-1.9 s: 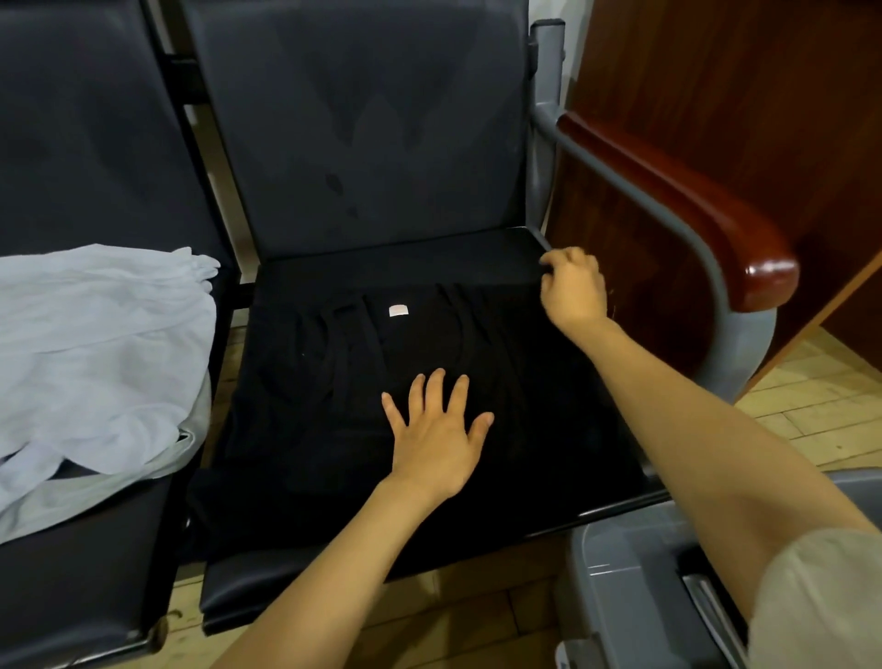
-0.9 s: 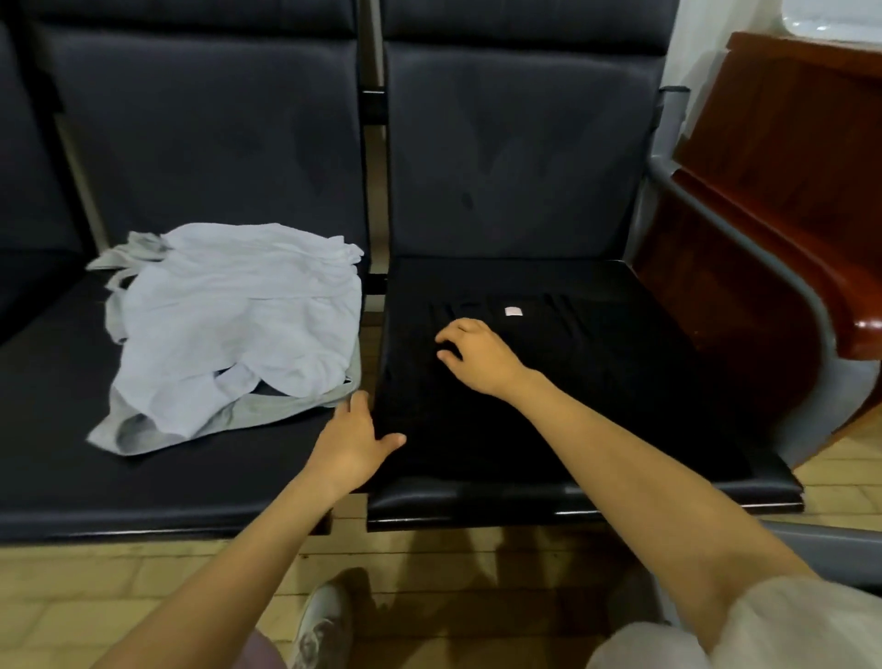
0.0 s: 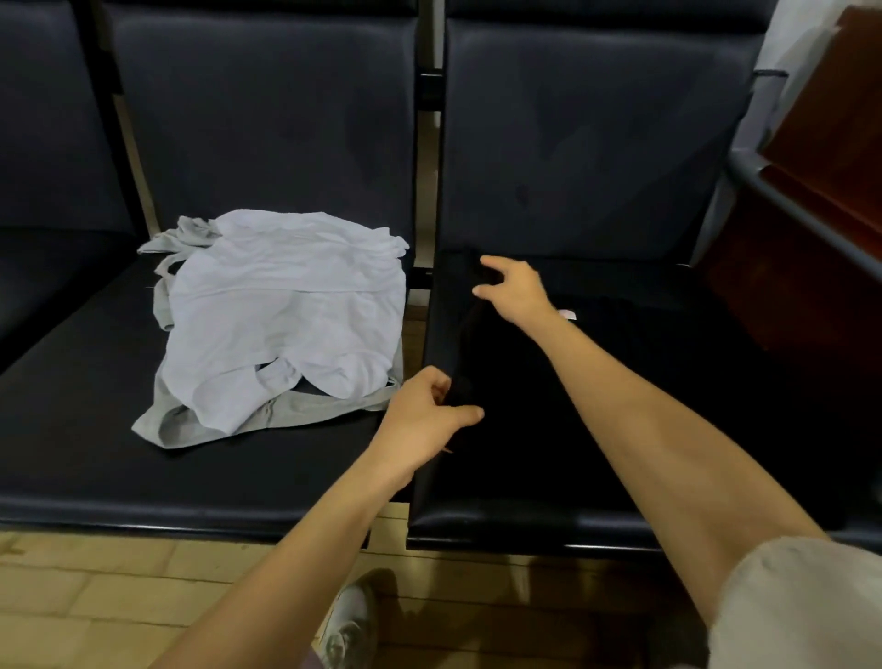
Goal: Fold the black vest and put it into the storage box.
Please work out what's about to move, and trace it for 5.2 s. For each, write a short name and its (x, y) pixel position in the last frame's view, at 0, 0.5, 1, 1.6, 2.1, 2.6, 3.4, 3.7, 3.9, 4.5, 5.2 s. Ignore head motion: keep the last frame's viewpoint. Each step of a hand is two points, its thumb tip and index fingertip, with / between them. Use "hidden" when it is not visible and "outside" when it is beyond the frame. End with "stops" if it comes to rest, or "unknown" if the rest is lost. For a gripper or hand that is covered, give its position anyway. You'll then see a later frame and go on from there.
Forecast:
black vest: (593, 400) (610, 403) (611, 415) (590, 396) (577, 396) (574, 395) (602, 407) (594, 415) (613, 437) (579, 407) (580, 410)
left hand: (481, 409)/(464, 397) (662, 455)/(642, 429) (805, 537)/(787, 490) (720, 449)/(730, 393) (594, 443)/(574, 422) (578, 441)/(568, 444) (543, 491)/(549, 457) (523, 465)/(547, 440) (542, 459)/(575, 457) (539, 356)/(505, 336) (564, 390)/(545, 354)
right hand: (478, 290)/(486, 259) (614, 332)/(611, 310) (705, 354)/(707, 327) (651, 301)/(658, 281) (563, 302)/(558, 299) (561, 295)/(555, 288) (684, 516)/(664, 477) (676, 499)/(620, 460) (698, 477)/(640, 465) (648, 365)/(650, 344) (610, 389)/(607, 360)

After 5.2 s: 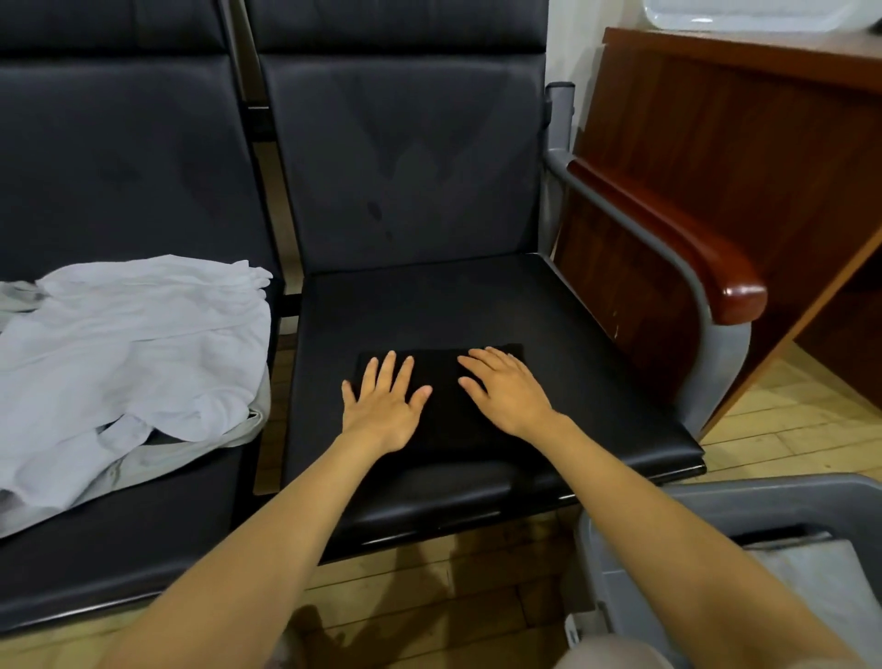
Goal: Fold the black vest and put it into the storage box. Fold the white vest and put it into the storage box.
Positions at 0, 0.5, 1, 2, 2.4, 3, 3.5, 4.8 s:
black vest: (444, 400) (451, 435) (710, 538) outside outside hidden hidden hidden
white vest: (138, 359) (138, 359) (138, 359) (138, 359) (138, 359) (138, 359) (138, 354) (378, 391)
left hand: (423, 386)/(407, 355) (402, 421)/(359, 415) (651, 475)/(652, 428) (646, 613)/(671, 602) (652, 596)/(657, 590) (301, 444)/(302, 410) (90, 470)/(91, 462) (390, 416)/(393, 391)
right hand: (464, 376)/(462, 350) (499, 414)/(514, 390) (789, 538)/(791, 512) outside outside/(713, 642) (372, 447)/(363, 399) (166, 402)/(169, 369) (442, 379)/(445, 378)

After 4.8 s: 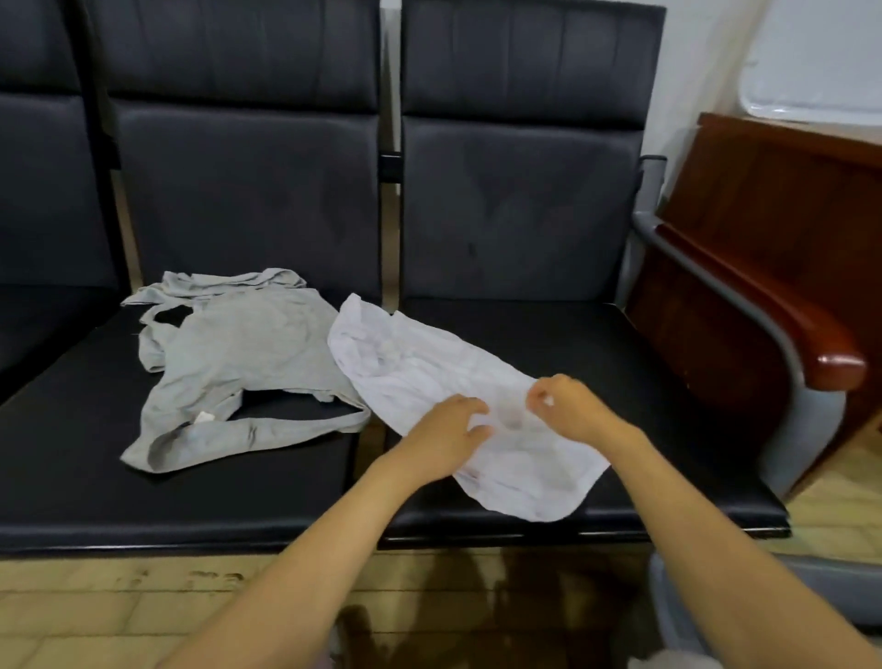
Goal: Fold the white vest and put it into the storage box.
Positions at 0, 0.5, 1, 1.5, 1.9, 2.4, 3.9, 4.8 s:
white vest: (462, 407) (529, 459) (527, 458) (534, 459) (539, 458) (536, 460) (520, 463) (529, 357)
left hand: (493, 424)/(491, 404) (508, 433)/(515, 427) (437, 375)/(439, 375) (478, 451)/(476, 446) (467, 467)/(454, 442) (435, 389)/(411, 403) (387, 382)/(384, 395) (337, 125)/(331, 125)
right hand: (531, 402)/(530, 402) (561, 412)/(569, 424) (533, 405)/(528, 381) (561, 425)/(539, 436) (468, 415)/(485, 405) (574, 354)/(572, 358) (609, 476)/(608, 437) (704, 150)/(696, 124)

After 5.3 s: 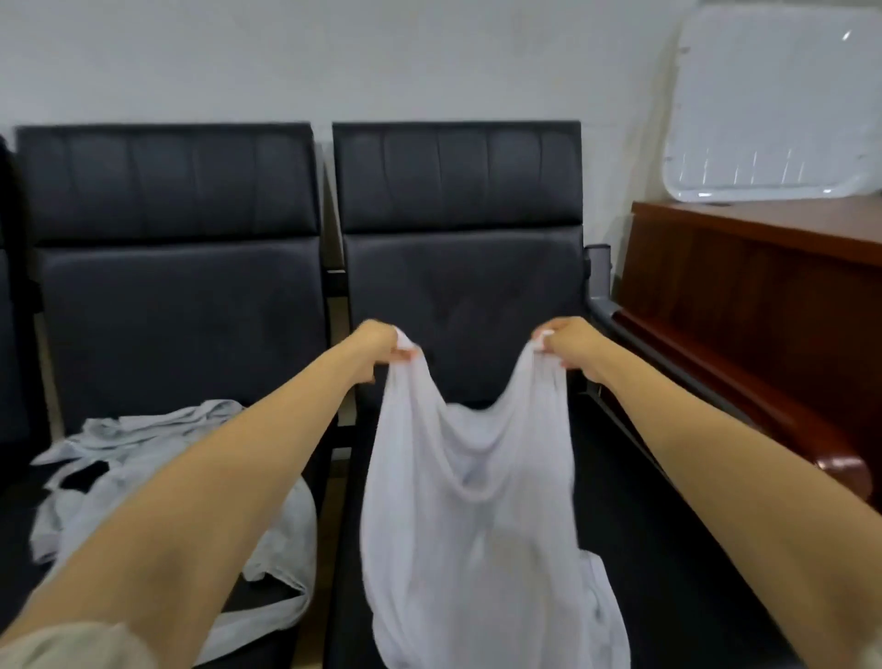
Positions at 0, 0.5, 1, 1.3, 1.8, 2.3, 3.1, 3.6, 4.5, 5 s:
white vest: (480, 524) (497, 555) (480, 587) (497, 587) (507, 587) (499, 587) (480, 633) (482, 638) (486, 323) (499, 496)
left hand: (406, 339)/(405, 338) (444, 546)/(409, 524) (342, 629)/(330, 608) (433, 648)/(391, 599) (433, 623)/(399, 621) (382, 588)/(382, 597) (331, 619)/(348, 585) (348, 622)/(365, 581) (410, 141)/(400, 111) (413, 530)/(402, 446)
right hand: (540, 345)/(535, 333) (527, 509)/(534, 493) (568, 574)/(576, 595) (629, 554)/(627, 570) (593, 577)/(625, 563) (589, 573)/(593, 572) outside (605, 627)/(573, 576) (584, 146)/(580, 120) (603, 480)/(581, 433)

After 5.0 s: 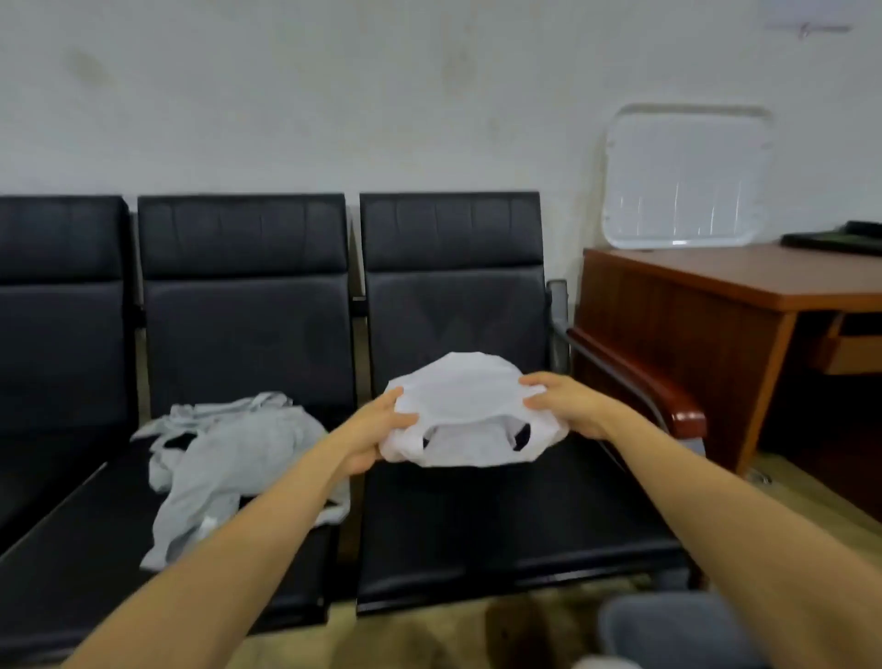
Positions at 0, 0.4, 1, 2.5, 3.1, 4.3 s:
white vest: (469, 410) (466, 540) (467, 526) (466, 513) (464, 515) (470, 526)
left hand: (422, 417)/(415, 384) (402, 571)/(385, 554) (395, 507)/(387, 511) (390, 517)/(372, 525) (385, 506)/(377, 505) (380, 507)/(369, 497)
right hand: (526, 400)/(518, 381) (545, 561)/(543, 556) (546, 503)/(560, 504) (579, 498)/(596, 491) (576, 501)/(581, 496) (568, 486)/(563, 485)

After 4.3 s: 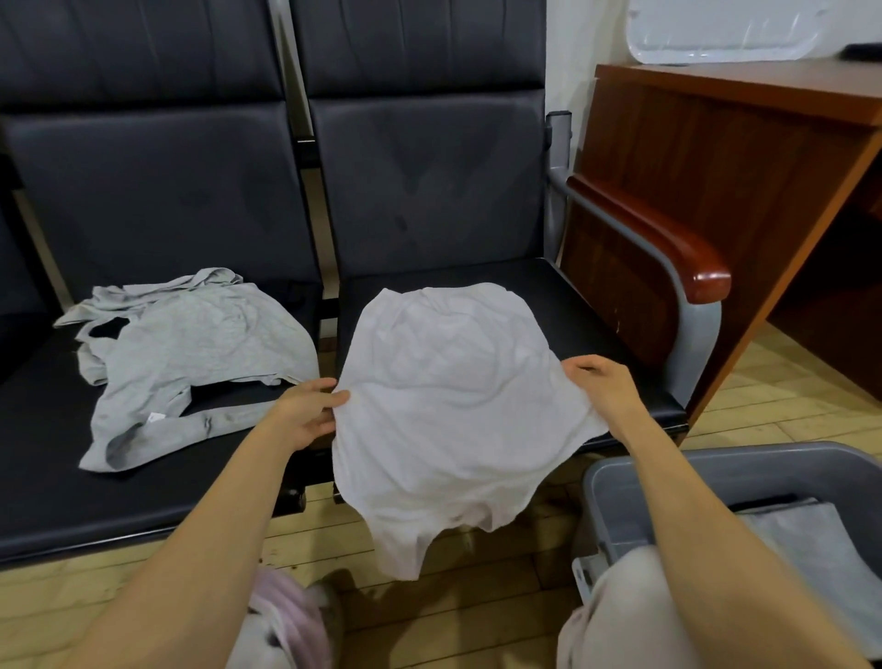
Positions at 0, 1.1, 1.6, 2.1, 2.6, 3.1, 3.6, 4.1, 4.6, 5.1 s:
white vest: (455, 411) (461, 409) (452, 315) (465, 251) (456, 411) (452, 414) (450, 415) (458, 374) (454, 368) (456, 352)
left hand: (351, 396)/(339, 385) (330, 295)/(332, 267) (250, 108)/(242, 88) (330, 87)/(311, 70) (359, 402)/(356, 380) (354, 383)/(339, 385) (353, 334)/(340, 338) (357, 240)/(369, 230) (383, 332)/(363, 317) (410, 439)/(404, 429)
right hand: (566, 365)/(559, 364) (577, 309)/(565, 302) (706, 77)/(689, 54) (629, 82)/(624, 60) (585, 393)/(568, 385) (546, 368)/(553, 355) (517, 324)/(530, 316) (521, 245)/(499, 237) (513, 309)/(527, 294) (516, 422)/(513, 409)

